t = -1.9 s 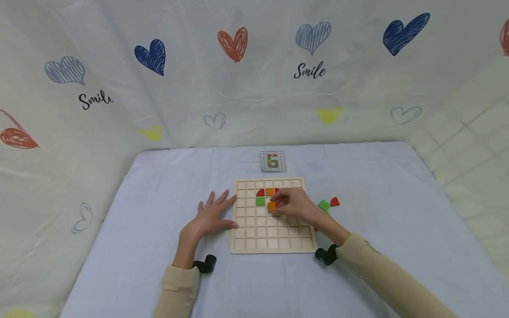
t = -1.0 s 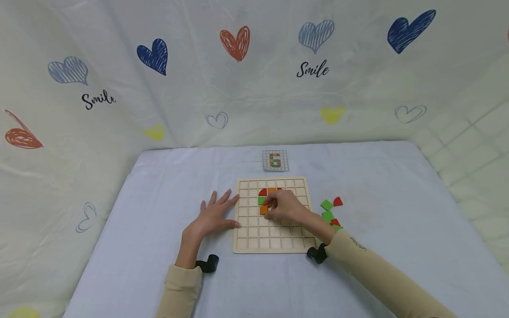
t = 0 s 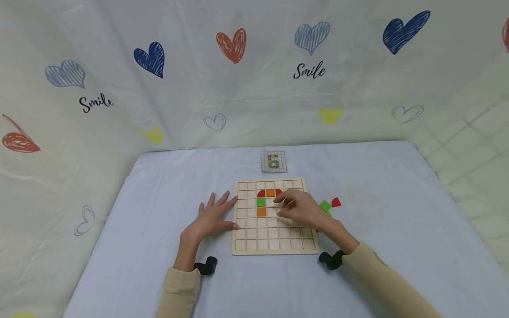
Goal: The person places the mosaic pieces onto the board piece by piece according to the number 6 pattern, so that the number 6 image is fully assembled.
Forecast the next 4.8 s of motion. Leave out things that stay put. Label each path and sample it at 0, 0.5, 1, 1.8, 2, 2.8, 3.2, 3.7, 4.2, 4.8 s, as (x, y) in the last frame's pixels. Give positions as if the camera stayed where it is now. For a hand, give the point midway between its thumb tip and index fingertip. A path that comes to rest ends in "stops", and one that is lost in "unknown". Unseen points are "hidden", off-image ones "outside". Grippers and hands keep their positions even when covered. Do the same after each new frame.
green square tile: hidden hidden hidden (323, 221) (322, 221) (318, 217) (309, 215) (294, 214) (282, 212) (273, 211)
right hand: (283, 210) (300, 210) (316, 214) (329, 224) (328, 224) (325, 221) (315, 217) (300, 216) (288, 214) (279, 213)

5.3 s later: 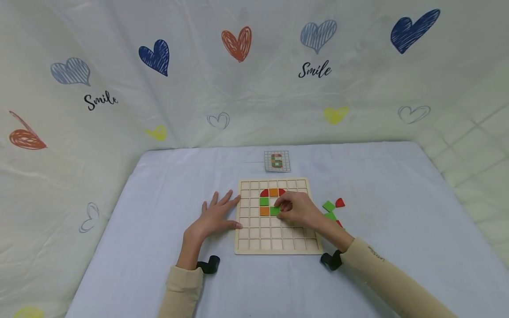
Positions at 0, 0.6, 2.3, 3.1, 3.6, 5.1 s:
red quarter-circle tile: (340, 203) (340, 203) (340, 203) (342, 202) (342, 202) (307, 203)
right hand: (283, 213) (295, 213) (348, 205) (347, 204) (345, 204) (312, 202)

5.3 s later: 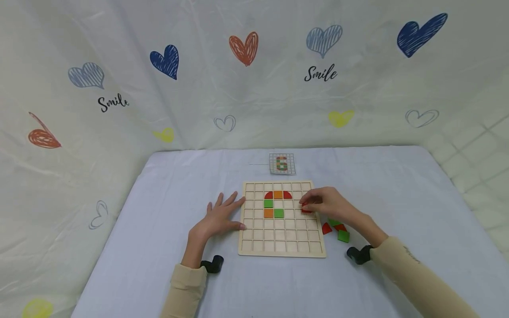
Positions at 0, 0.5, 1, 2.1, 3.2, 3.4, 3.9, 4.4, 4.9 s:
red quarter-circle tile: (305, 208) (293, 211) (289, 213) stops
green square tile: (344, 236) (344, 236) (344, 236) (344, 236) (344, 236) (343, 236) (343, 235) (337, 233) (323, 224)
right hand: (309, 207) (297, 210) (293, 210) (321, 213) (348, 234) (348, 236) (346, 239) (343, 235) (330, 226)

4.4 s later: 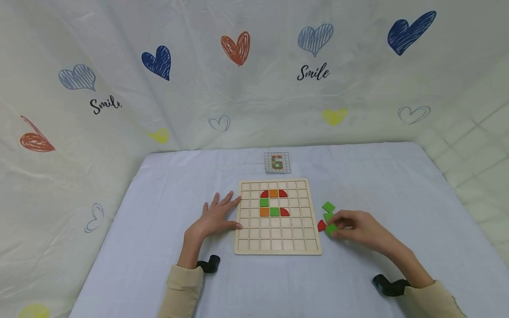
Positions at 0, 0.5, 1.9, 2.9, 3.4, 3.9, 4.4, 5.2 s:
green square tile: (332, 230) (317, 222) (288, 220) stops
right hand: (337, 232) (324, 223) (296, 222) (306, 221) (323, 222) (334, 225) (343, 228) (342, 230)

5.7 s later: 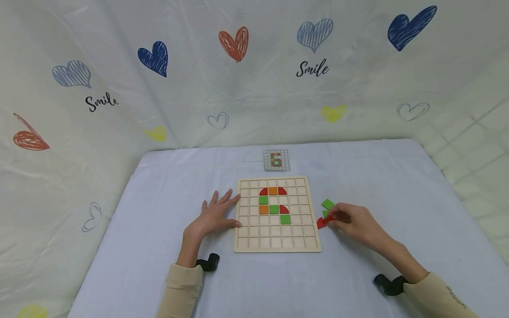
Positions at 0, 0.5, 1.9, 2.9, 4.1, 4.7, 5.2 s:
red quarter-circle tile: (328, 219) (318, 218) (290, 229) (286, 229) stops
right hand: (335, 223) (325, 220) (297, 229) (297, 230) (335, 221) (334, 217) (332, 217)

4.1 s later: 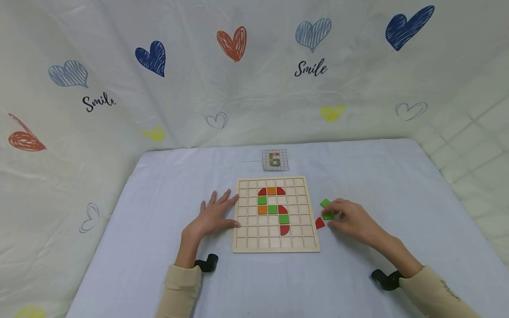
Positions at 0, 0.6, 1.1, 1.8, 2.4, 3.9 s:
green square tile: (327, 216) (326, 214) (327, 214) (312, 214) (296, 221) (274, 230)
right hand: (333, 221) (333, 217) (331, 217) (320, 216) (304, 224) (282, 232)

